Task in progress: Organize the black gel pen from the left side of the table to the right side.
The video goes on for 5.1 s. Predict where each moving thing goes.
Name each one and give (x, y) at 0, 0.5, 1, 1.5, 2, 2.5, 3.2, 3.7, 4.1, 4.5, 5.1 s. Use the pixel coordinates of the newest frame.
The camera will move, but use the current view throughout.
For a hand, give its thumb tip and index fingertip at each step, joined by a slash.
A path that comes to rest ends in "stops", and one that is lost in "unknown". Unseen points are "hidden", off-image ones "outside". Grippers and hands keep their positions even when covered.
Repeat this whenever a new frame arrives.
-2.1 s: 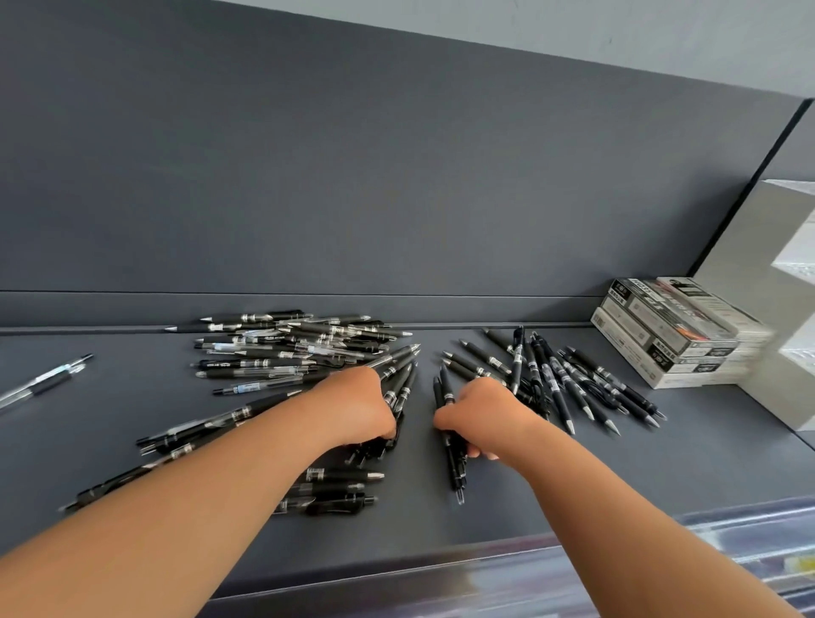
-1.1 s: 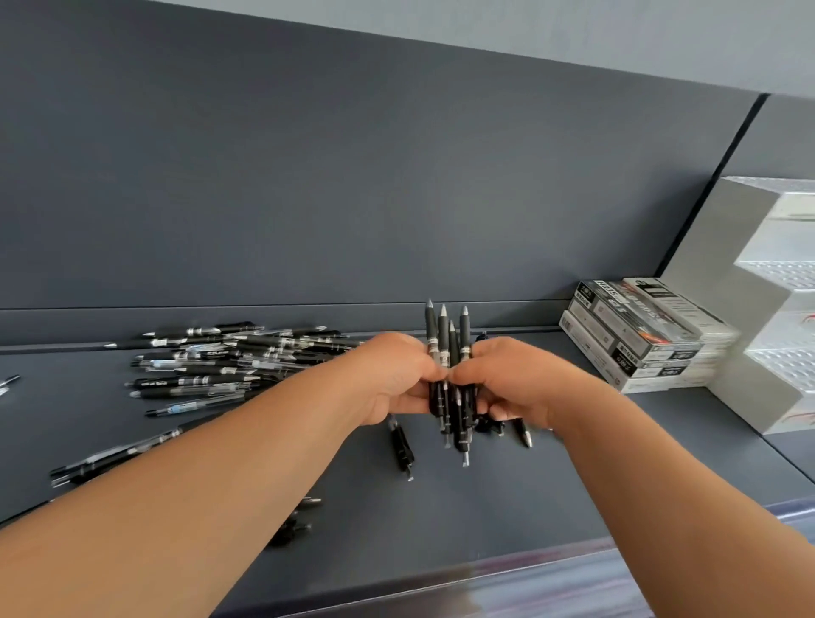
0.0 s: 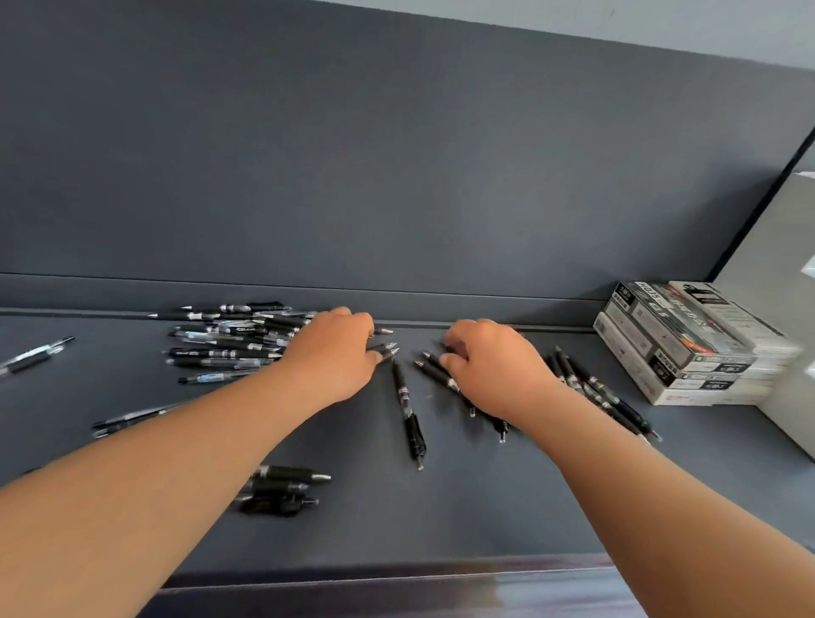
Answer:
black gel pen: (409, 412) (392, 402) (320, 385) (318, 370) (199, 310) (206, 325) (433, 289) hidden hidden hidden hidden
black gel pen: hidden hidden hidden hidden (226, 354) (189, 366) (345, 301) (472, 370) hidden hidden hidden
left hand: (382, 346)/(369, 328) (304, 375)/(295, 368) (221, 347)/(247, 345) (183, 366)/(204, 356) (188, 345)/(208, 337) (157, 364)/(159, 355) (333, 329)/(324, 327) (470, 356)/(449, 350) (472, 358)/(444, 353) (366, 354)/(350, 321) (183, 496)/(204, 391)
right hand: (442, 347)/(448, 340) (407, 387)/(417, 390) (337, 384)/(344, 383) (341, 365)/(348, 354) (264, 341)/(270, 339) (274, 345)/(273, 335) (481, 316)/(480, 315) (540, 365)/(560, 359) (491, 358)/(522, 333) (381, 356)/(395, 311) (223, 506)/(221, 448)

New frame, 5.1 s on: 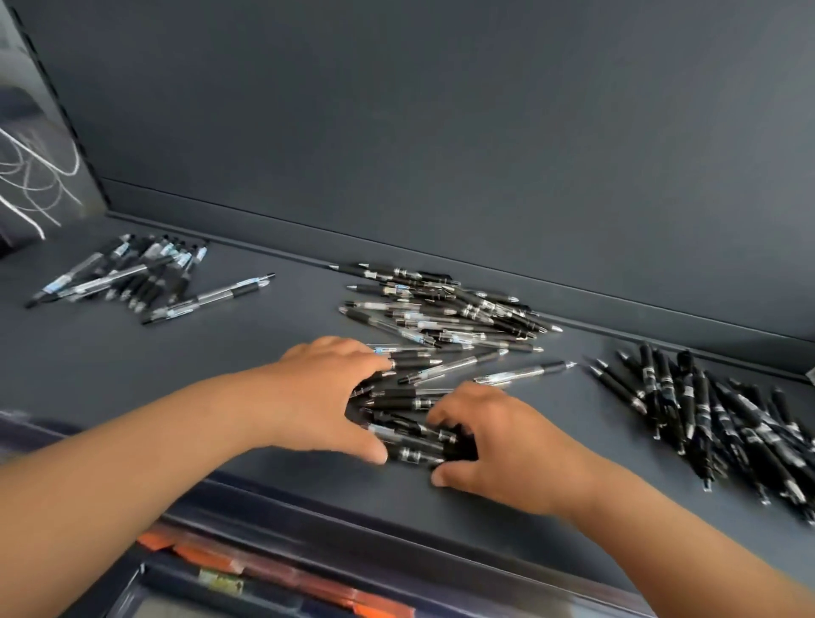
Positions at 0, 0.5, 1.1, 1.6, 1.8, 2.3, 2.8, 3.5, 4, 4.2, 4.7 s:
black gel pen: (414, 455) (414, 455) (414, 455) (414, 455) (414, 455) (435, 413) (546, 354) (708, 413) hidden hidden hidden
small bunch of black gel pens: hidden hidden (438, 359) (432, 377) (463, 363) (533, 371) (639, 357) outside hidden hidden hidden
left hand: (391, 450)/(399, 353) (375, 387)/(377, 310) (326, 367)/(324, 364) (320, 344)/(327, 344) (384, 372)/(392, 369) (421, 412)/(421, 399) (532, 374)/(519, 375) (724, 397)/(710, 395) (677, 379)/(647, 351) (602, 360)/(576, 324) (405, 329)/(391, 292)
right hand: (423, 470)/(416, 413) (459, 366)/(457, 354) (454, 364)/(451, 356) (453, 381)/(446, 369) (479, 380)/(479, 380) (542, 382)/(540, 385) (648, 382)/(649, 390) outside (745, 400)/(741, 368) (656, 390)/(655, 348) (467, 376)/(468, 327)

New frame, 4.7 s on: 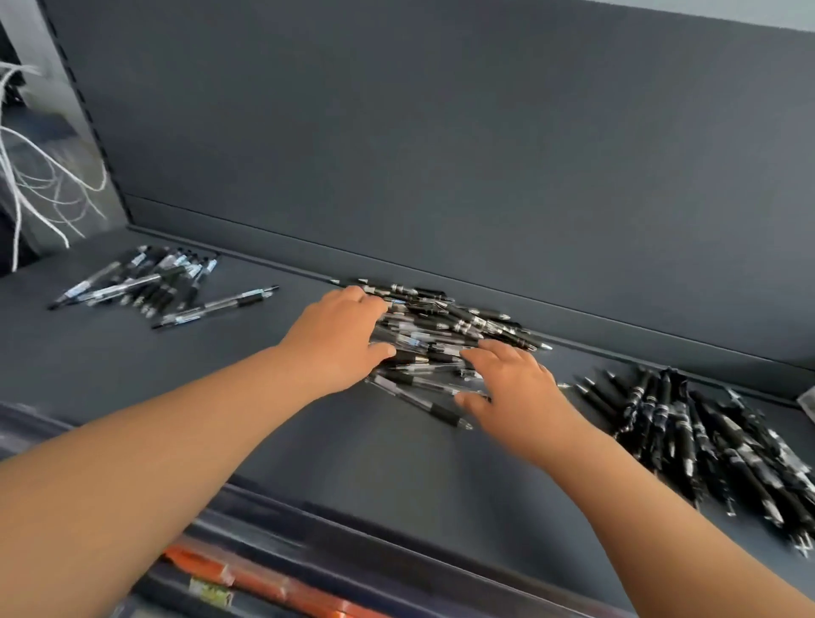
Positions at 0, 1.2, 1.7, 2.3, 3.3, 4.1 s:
black gel pen: hidden (417, 347) (461, 353) (584, 353) hidden hidden
black gel pen: hidden hidden (383, 324) (573, 333) hidden hidden
left hand: (396, 340)/(386, 305) (430, 347)/(421, 343) (357, 329)/(353, 337) (490, 334)/(481, 337) (416, 334)/(414, 316) (424, 316)/(433, 300)
right hand: (454, 387)/(458, 341) (418, 318)/(429, 336) (457, 320)/(461, 340) (565, 320)/(570, 336) (557, 342)/(584, 315) (485, 338)/(476, 341)

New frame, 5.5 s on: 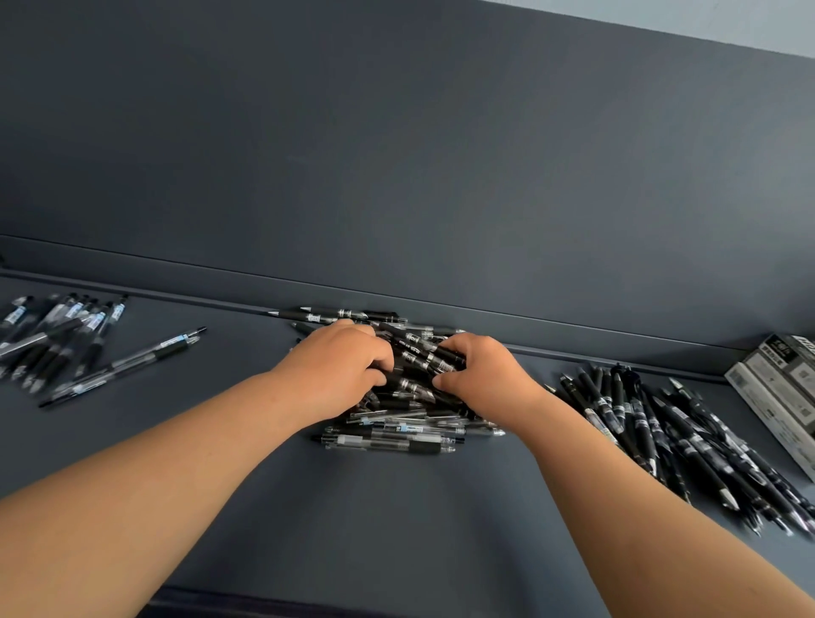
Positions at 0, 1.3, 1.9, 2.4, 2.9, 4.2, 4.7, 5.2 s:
handful of black gel pens: (415, 367) (673, 433) (662, 439) hidden hidden hidden hidden hidden
clear-barrel gel pens: hidden hidden hidden hidden (412, 444) (394, 466) (366, 474) (209, 372)
clear-barrel gel pens: hidden hidden hidden hidden (434, 424) (428, 434) (407, 461) (303, 394)
left hand: (390, 366)/(397, 363) (650, 411)/(619, 404) (676, 437)/(612, 367) (574, 412)/(532, 331) (392, 403)/(368, 339) (372, 462)/(375, 441) (326, 458)/(325, 457) (164, 402)/(154, 401)
right hand: (435, 378)/(431, 358) (712, 429)/(720, 434) (684, 424)/(703, 395) (594, 404)/(606, 357) (461, 420)/(449, 384) (470, 428)/(453, 420) (430, 476)/(425, 455) (289, 400)/(300, 395)

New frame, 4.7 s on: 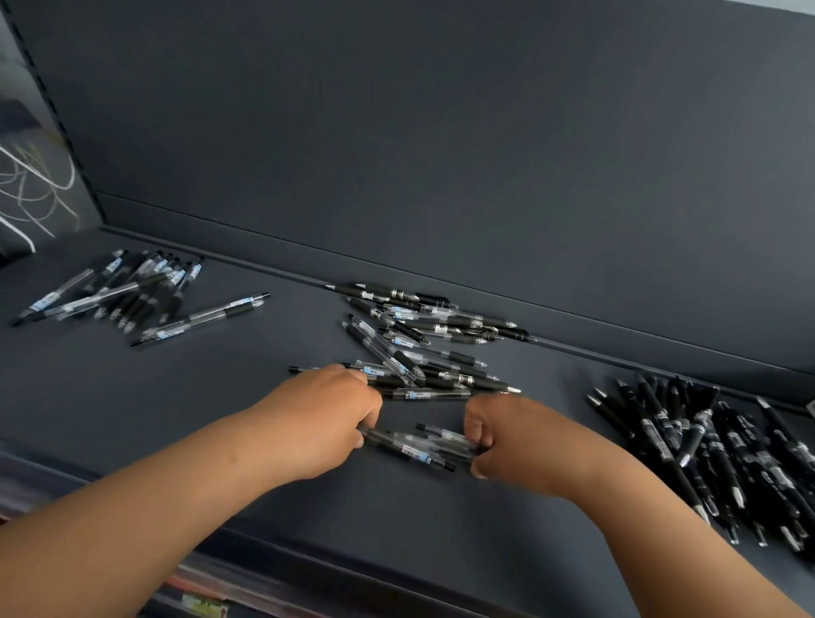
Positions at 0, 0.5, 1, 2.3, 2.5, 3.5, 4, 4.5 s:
clear-barrel gel pens: (405, 449) (267, 332) (197, 274) (221, 290) stops
clear-barrel gel pens: (448, 441) (346, 360) (224, 303) (256, 301) stops
black gel pen: hidden hidden hidden hidden hidden (463, 344) (451, 336) (434, 303)
black gel pen: hidden hidden hidden hidden hidden (395, 317) (386, 315) (418, 297)
left hand: (371, 426)/(371, 425) (234, 353)/(226, 351) (178, 290)/(169, 291) (376, 355)/(396, 336) (369, 349)/(387, 338) (356, 315)/(378, 329) (358, 306)/(363, 301) (416, 323)/(412, 319)
right hand: (469, 459)/(466, 438) (343, 367)/(354, 363) (236, 304)/(240, 302) (460, 382)/(449, 369) (467, 381)/(456, 371) (482, 351)/(479, 356) (467, 337)/(468, 338) (420, 300)/(426, 300)

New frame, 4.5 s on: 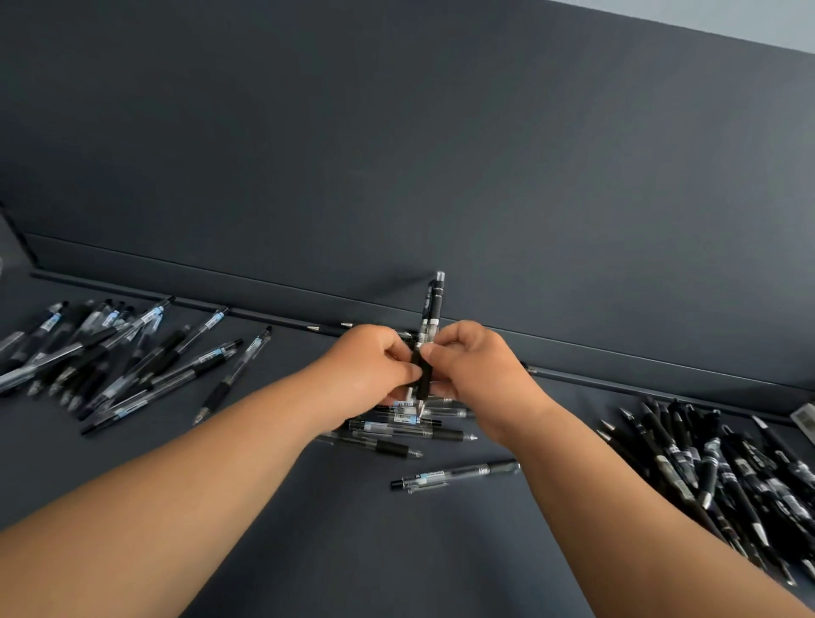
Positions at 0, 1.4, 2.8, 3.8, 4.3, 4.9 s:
black gel pen: (429, 342) (574, 433) stops
black gel pen: (423, 350) hidden (502, 443) stops
bunch of clear-barrel gel pens: (395, 429) (377, 427) (268, 386) (76, 341) (105, 342) (105, 342)
clear-barrel gel pen: hidden (416, 407) (356, 379) (158, 392) (165, 393) (165, 393)
clear-barrel gel pen: (456, 477) (456, 477) (456, 477) (456, 477) (456, 477) (376, 425)
left hand: (417, 371)/(413, 367) (361, 460)/(366, 373) (267, 388)/(243, 398) (142, 341)/(107, 306) (178, 332)/(153, 280) (371, 389)/(374, 346)
right hand: (420, 346)/(427, 346) (449, 459)/(444, 382) (403, 404)/(398, 404) (148, 382)/(186, 332) (188, 384)/(219, 326) (416, 432)/(413, 425)

